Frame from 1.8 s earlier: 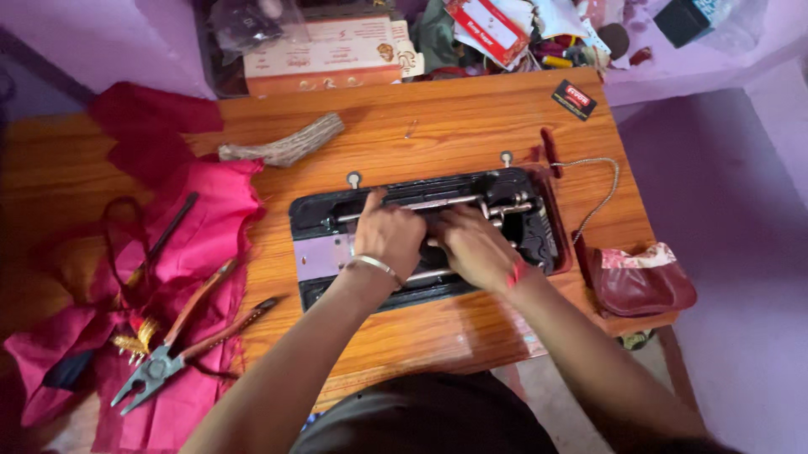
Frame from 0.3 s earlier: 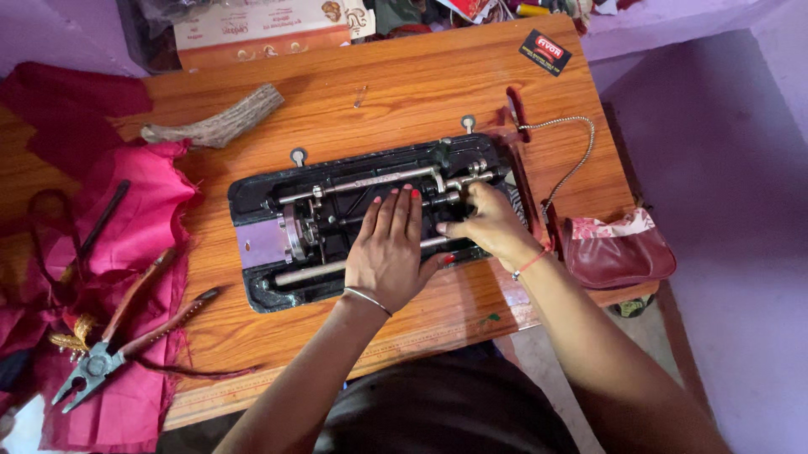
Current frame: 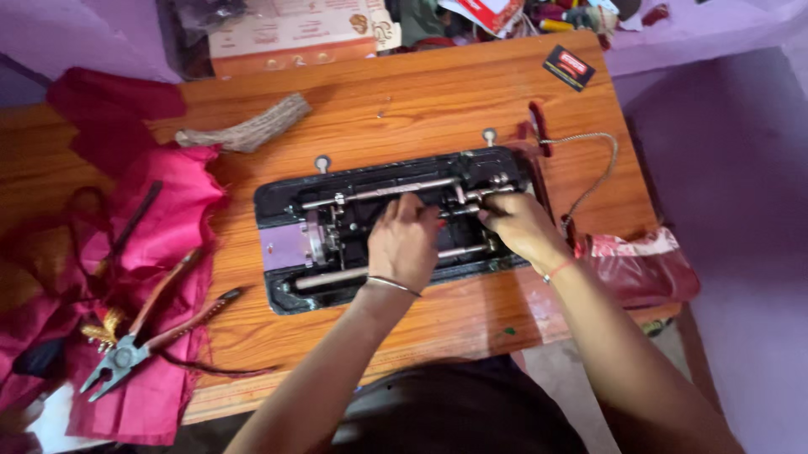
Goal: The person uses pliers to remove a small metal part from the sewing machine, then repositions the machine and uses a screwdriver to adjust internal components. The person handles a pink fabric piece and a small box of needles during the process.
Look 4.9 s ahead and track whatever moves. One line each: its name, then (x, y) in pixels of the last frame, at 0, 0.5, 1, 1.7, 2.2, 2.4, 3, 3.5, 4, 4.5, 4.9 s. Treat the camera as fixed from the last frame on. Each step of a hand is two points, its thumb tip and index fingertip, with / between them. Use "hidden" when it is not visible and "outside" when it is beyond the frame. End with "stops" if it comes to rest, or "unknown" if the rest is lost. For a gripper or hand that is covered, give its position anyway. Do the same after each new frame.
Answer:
left hand: (431, 226)/(436, 218) (430, 230)/(436, 218) (420, 226)/(428, 221) (326, 240)/(300, 199) (333, 259)/(292, 211) (334, 259)/(293, 210) (337, 262)/(293, 227) (296, 251)/(292, 220) (306, 247)/(305, 240) (301, 247)/(305, 247) (302, 244)/(305, 238)
right hand: (481, 212)/(478, 206) (496, 230)/(494, 224) (451, 234)/(448, 220) (402, 240)/(393, 225) (403, 234)/(389, 224) (402, 231)/(385, 226) (399, 234)/(385, 230) (374, 233)/(374, 225) (370, 238)/(369, 235) (364, 238)/(365, 237) (395, 235)/(383, 229)

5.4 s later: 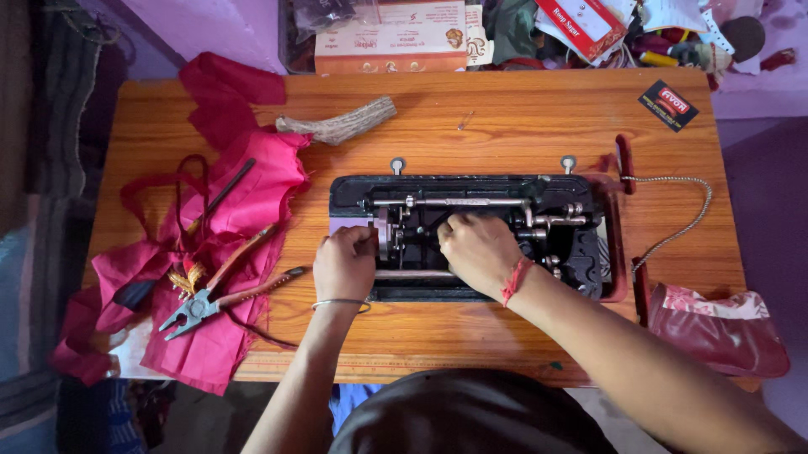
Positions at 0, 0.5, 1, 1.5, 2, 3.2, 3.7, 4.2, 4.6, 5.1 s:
left hand: (370, 241)/(372, 235) (389, 237)/(390, 217) (440, 244)/(444, 236) (448, 245)/(450, 239) (467, 245)/(452, 216) (541, 309)/(529, 260) (549, 309)/(532, 254) (539, 315)/(525, 263) (550, 321)/(539, 268) (542, 327)/(530, 278)
right hand: (456, 246)/(453, 236) (455, 249)/(442, 240) (485, 254)/(472, 238) (489, 253)/(487, 244) (513, 295)/(518, 268) (698, 322)/(675, 314) (537, 309)/(536, 291) (536, 260)/(540, 244) (538, 256)/(544, 239) (541, 260)/(549, 241)

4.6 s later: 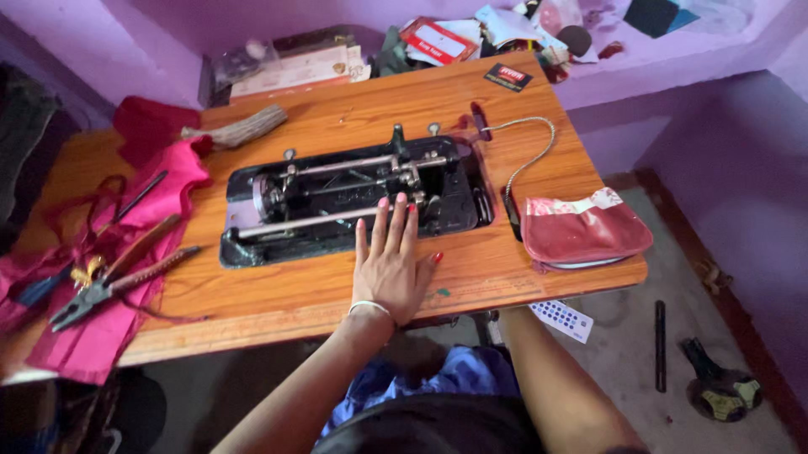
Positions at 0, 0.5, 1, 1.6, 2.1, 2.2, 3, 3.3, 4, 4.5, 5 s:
pliers with red-orange handles: (116, 277) (116, 277) (116, 277) (116, 277) (82, 300) (93, 301) (71, 281) (49, 280) outside stops
blue and yellow screwdriver: (101, 231) (101, 231) (101, 231) (101, 231) (101, 231) (101, 231) (101, 231) (101, 231) (40, 268) outside (142, 215)
pink fabric with tasselled cord: (120, 237) (120, 237) (120, 237) (120, 237) (120, 237) (120, 237) (120, 237) (112, 263) (100, 256) (121, 255) outside
left hand: (437, 255)/(410, 204) (435, 267)/(409, 220) (422, 261)/(399, 211) (148, 320)/(130, 301) (54, 331)/(53, 313) (54, 331)/(54, 313) (23, 318)/(15, 303) (6, 307)/outside outside outside outside
right hand: (473, 258)/(476, 243) (476, 260)/(480, 242) (430, 315)/(426, 290) (183, 316)/(189, 294) (105, 311)/(107, 285) (113, 312)/(122, 291) (79, 283)/(97, 271) (55, 277)/(71, 268) (44, 254)/(26, 242) (117, 206)/(118, 160) (78, 208)/(89, 203)

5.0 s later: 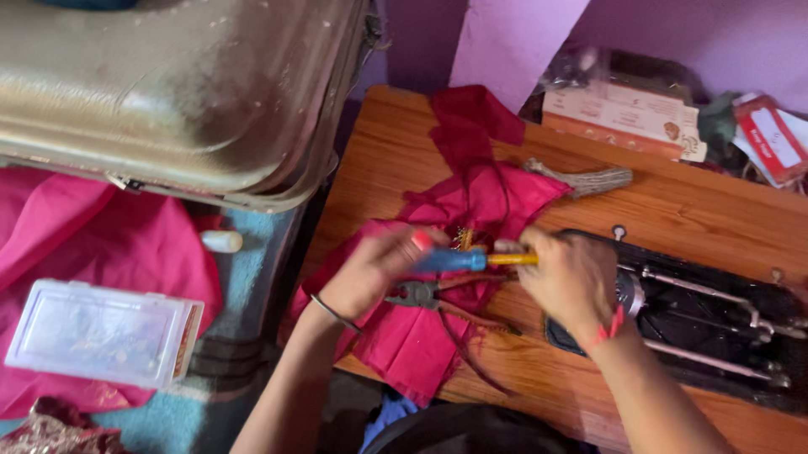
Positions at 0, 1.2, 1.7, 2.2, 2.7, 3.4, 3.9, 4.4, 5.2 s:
pliers with red-orange handles: (444, 299) hidden (499, 275) (459, 268) (470, 268) stops
blue and yellow screwdriver: (518, 259) (591, 304) (502, 305) (476, 278) (504, 294) (730, 302) (705, 287) (704, 311) (698, 316)
pink fabric with tasselled cord: (436, 252) (432, 266) (377, 204) (381, 220) stops
small clear plastic bag: hidden hidden hidden hidden hidden (545, 341) (548, 337) (546, 318) (546, 318)
left hand: (420, 246)/(433, 241) (517, 322)/(526, 280) (419, 235)/(414, 204) (444, 296)/(451, 265) (449, 298)/(455, 264) (570, 343)/(581, 314) (570, 347)/(584, 326) (572, 339)/(583, 320) (611, 347)/(598, 300)
right hand: (513, 255)/(519, 252) (572, 293)/(586, 295) (505, 305)/(513, 296) (458, 288)/(472, 296) (474, 308)/(478, 311) (690, 313)/(695, 300) (682, 302)/(676, 292) (677, 329)/(676, 313) (671, 329)/(674, 317)

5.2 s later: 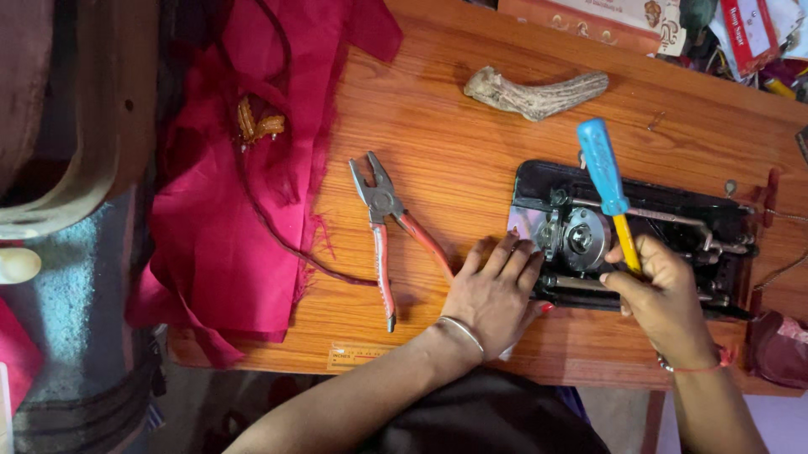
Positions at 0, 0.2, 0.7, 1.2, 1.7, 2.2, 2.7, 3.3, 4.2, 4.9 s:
blue and yellow screwdriver: (629, 248) (630, 242) (636, 254) (629, 250) (633, 245) (594, 299) (575, 283) (589, 350) (540, 338) (530, 338)
left hand: (547, 308)/(536, 253) (548, 307)/(534, 253) (554, 305)/(536, 249) (557, 305)/(552, 258) (546, 279)/(534, 239) (502, 301)/(500, 282) (500, 316)/(487, 293) (520, 389)/(511, 366) (469, 339)/(478, 321) (458, 346)/(469, 330)
right hand: (605, 275)/(610, 262) (608, 271)/(613, 258) (598, 274)/(615, 262) (596, 278)/(611, 264) (619, 253)/(619, 263) (582, 304)/(584, 287) (574, 288)/(588, 269) (626, 330)/(636, 322) (587, 350)/(612, 325) (568, 344)/(591, 321)

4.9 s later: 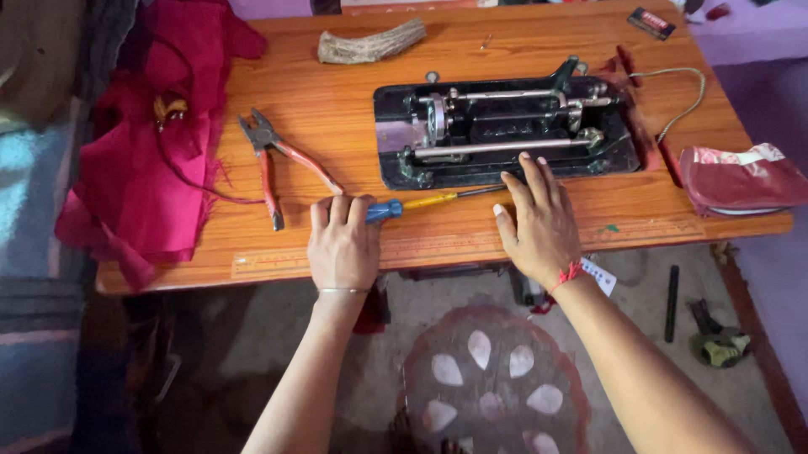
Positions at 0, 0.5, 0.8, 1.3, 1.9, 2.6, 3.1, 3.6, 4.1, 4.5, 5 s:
blue and yellow screwdriver: (438, 199) (463, 191) (470, 209) (504, 272) (515, 287) (518, 284) (496, 256) (502, 254) (496, 263) (476, 276) (482, 268)
left hand: (373, 229)/(370, 203) (397, 206)/(387, 195) (412, 221)/(401, 210) (430, 276)/(436, 273) (439, 300)/(449, 296) (449, 280)/(464, 273) (442, 257)/(450, 245) (445, 254)/(454, 239) (445, 260)/(451, 250) (443, 256)/(450, 248) (447, 248)/(453, 241)
right hand: (499, 211)/(508, 177) (526, 195)/(545, 159) (541, 196)/(553, 172) (531, 242)/(558, 212) (648, 222)/(665, 214) (611, 141)/(628, 126) (604, 148)/(646, 119) (588, 191)/(622, 151) (552, 219)/(593, 175) (607, 137)/(640, 126) (625, 139)/(632, 133)

